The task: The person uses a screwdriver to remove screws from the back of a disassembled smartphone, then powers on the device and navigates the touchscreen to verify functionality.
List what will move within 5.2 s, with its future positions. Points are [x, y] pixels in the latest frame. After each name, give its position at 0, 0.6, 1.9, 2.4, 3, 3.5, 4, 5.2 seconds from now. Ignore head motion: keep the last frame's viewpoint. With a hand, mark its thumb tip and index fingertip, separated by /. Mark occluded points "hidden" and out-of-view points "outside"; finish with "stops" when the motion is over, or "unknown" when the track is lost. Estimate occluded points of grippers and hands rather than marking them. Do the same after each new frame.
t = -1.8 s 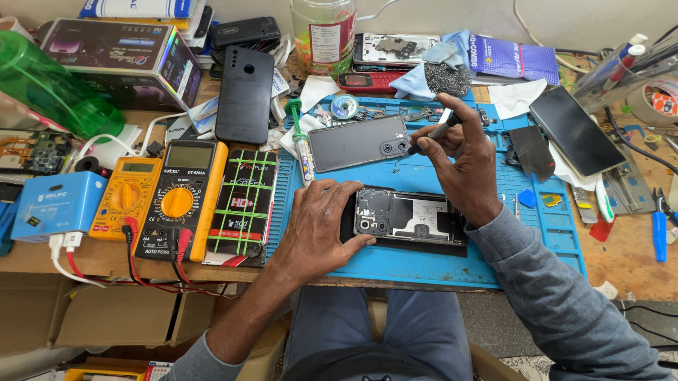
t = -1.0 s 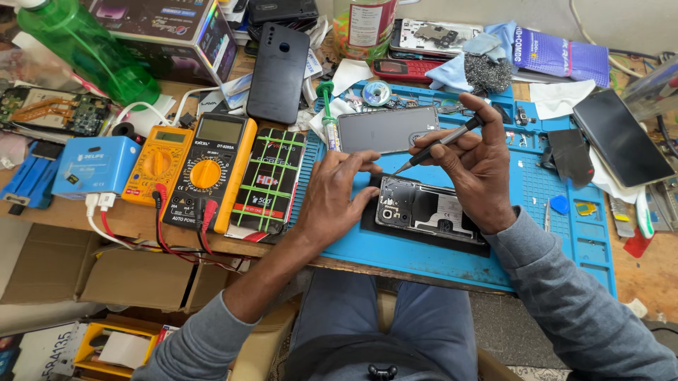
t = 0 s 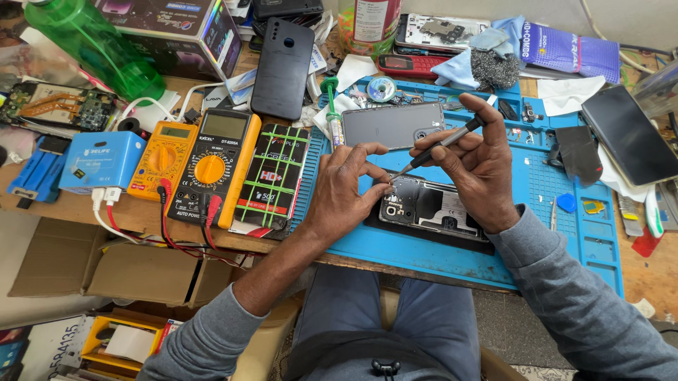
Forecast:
black and silver precision screwdriver: [441, 146] [438, 148] [405, 158] [411, 151] [412, 155] [406, 154] [435, 152] [433, 155]
left hand: [392, 191]/[386, 154] [383, 184]/[377, 153] [377, 176]/[375, 155] [362, 164]/[367, 155] [362, 162]/[364, 156] [364, 163]/[364, 158] [365, 165]/[368, 162] [370, 166]/[373, 160]
right hand: [436, 152]/[462, 100] [432, 154]/[454, 104] [396, 174]/[383, 130] [395, 167]/[398, 121] [394, 177]/[387, 127] [397, 173]/[390, 123] [418, 167]/[457, 115] [411, 166]/[454, 117]

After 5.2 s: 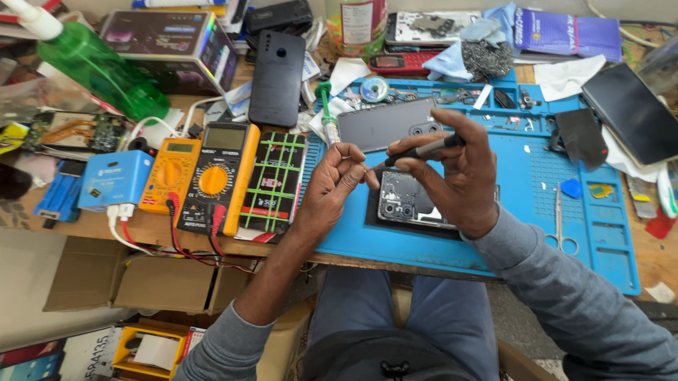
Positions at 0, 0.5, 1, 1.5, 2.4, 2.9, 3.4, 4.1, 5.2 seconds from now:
black and silver precision screwdriver: [422, 150] [440, 165] [426, 164] [404, 165] [400, 159] [394, 163] [399, 158] [463, 114] [465, 117]
left hand: [364, 165]/[366, 159] [382, 186]/[384, 168] [373, 178]/[376, 158] [384, 199]/[381, 155] [400, 225]/[387, 157] [401, 227]/[392, 158] [401, 225]/[387, 158] [396, 207]/[380, 156] [382, 188]/[377, 161]
right hand: [402, 163]/[436, 111] [427, 173]/[450, 126] [415, 176]/[432, 130] [403, 175]/[398, 130] [390, 175]/[382, 126] [382, 182]/[365, 137] [384, 173]/[379, 128] [450, 123]/[474, 67] [453, 123]/[480, 68]

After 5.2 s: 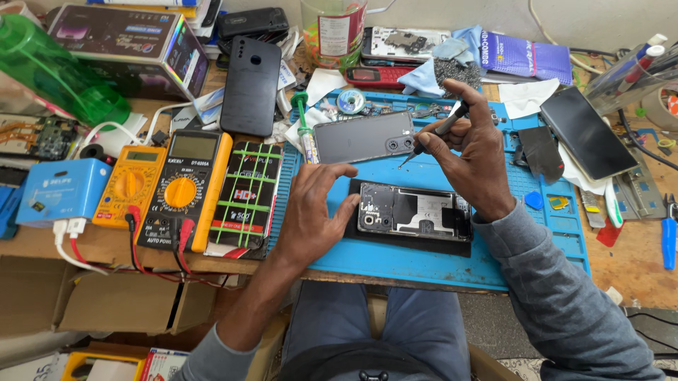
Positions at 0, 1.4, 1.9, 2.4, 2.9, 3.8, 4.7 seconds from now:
black and silver precision screwdriver: [436, 131] [436, 133] [398, 171] [391, 175] [390, 174] [390, 172] [384, 194]
left hand: [358, 199]/[352, 172] [384, 165]/[389, 143] [369, 154]/[378, 139] [367, 146]/[370, 130] [341, 198]/[345, 183] [345, 233]/[350, 217] [343, 235]/[357, 217]
right hand: [425, 136]/[449, 85] [422, 138]/[454, 83] [394, 179]/[392, 127] [388, 187]/[383, 137] [386, 186]/[382, 136] [386, 183]/[384, 133] [383, 210]/[373, 168]

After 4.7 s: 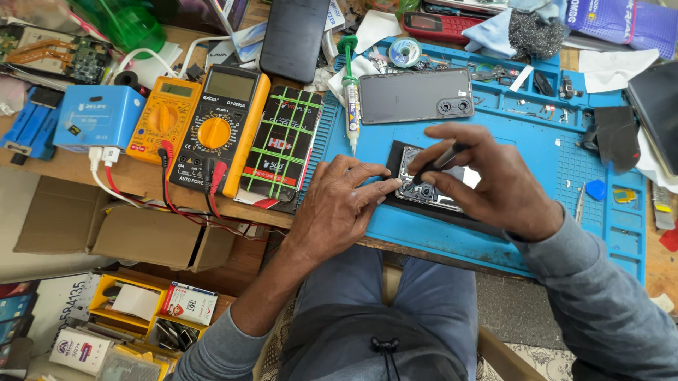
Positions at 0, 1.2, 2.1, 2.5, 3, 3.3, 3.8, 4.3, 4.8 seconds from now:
black and silver precision screwdriver: [438, 162] [412, 175] [423, 172] [551, 103] [523, 112] [521, 124] [480, 153] stops
left hand: [379, 200]/[398, 183] [398, 207]/[407, 170] [398, 206]/[406, 168] [401, 219]/[412, 200] [395, 212]/[404, 191] [390, 206]/[400, 190] [391, 208]/[404, 193] [391, 208]/[404, 193] [394, 203]/[404, 183]
right hand: [431, 179]/[432, 130] [401, 192]/[395, 142] [411, 192]/[406, 143] [539, 101]/[591, 49] [509, 116]/[547, 69] [511, 123]/[557, 73] [474, 148]/[495, 108] [466, 153]/[488, 113] [468, 152]/[492, 111]

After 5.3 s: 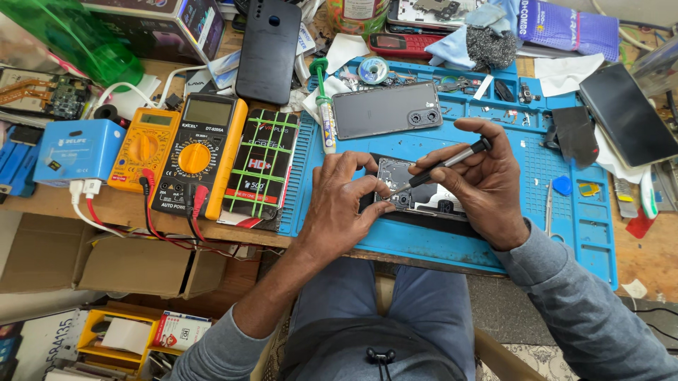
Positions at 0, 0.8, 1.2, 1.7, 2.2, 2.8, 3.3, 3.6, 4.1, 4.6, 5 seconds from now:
black and silver precision screwdriver: [445, 164] [444, 168] [448, 171] [457, 173] [448, 177] [418, 177] [441, 172] [435, 171] [436, 186] [428, 191] [439, 182]
left hand: [391, 210]/[384, 197] [392, 209]/[382, 204] [392, 210]/[379, 204] [389, 216]/[387, 200] [389, 222]/[392, 205] [388, 219]/[391, 168] [385, 214]/[394, 188] [392, 216]/[391, 201] [392, 221]/[380, 207] [393, 223]/[379, 208] [391, 225]/[388, 197]
right hand: [437, 171]/[456, 123] [435, 173]/[456, 127] [436, 179]/[457, 133] [445, 179]/[475, 130] [433, 187]/[457, 141] [409, 195]/[403, 145] [423, 180]/[446, 129] [418, 178]/[441, 125] [420, 196]/[452, 147] [415, 205]/[435, 160] [430, 192]/[451, 145]

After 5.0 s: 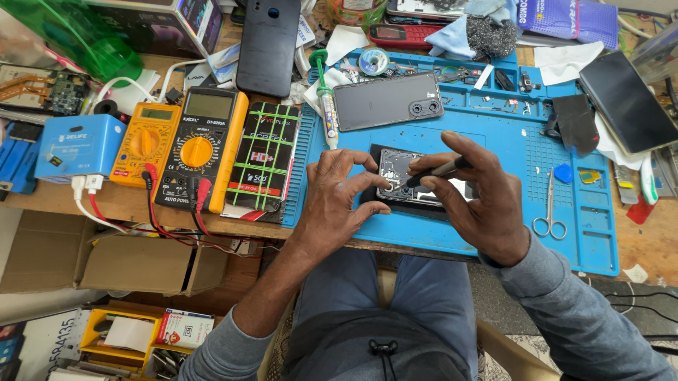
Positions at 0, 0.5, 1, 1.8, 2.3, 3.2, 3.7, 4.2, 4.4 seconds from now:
black and silver precision screwdriver: [436, 171] [437, 173] [427, 173] [404, 173] [413, 172] [419, 174] [412, 176] [480, 96] [476, 100]
left hand: [389, 216]/[386, 189] [392, 217]/[389, 197] [392, 216]/[389, 197] [389, 203]/[385, 146] [389, 201]/[385, 149] [390, 204]/[390, 182] [386, 203]/[386, 155] [387, 205]/[384, 149] [389, 202]/[383, 149]
right hand: [427, 182]/[448, 134] [429, 181]/[443, 133] [416, 184]/[420, 135] [405, 189]/[391, 148] [399, 186]/[402, 140] [407, 196]/[396, 142] [407, 195]/[396, 145] [470, 101]/[502, 49] [460, 106]/[491, 55]

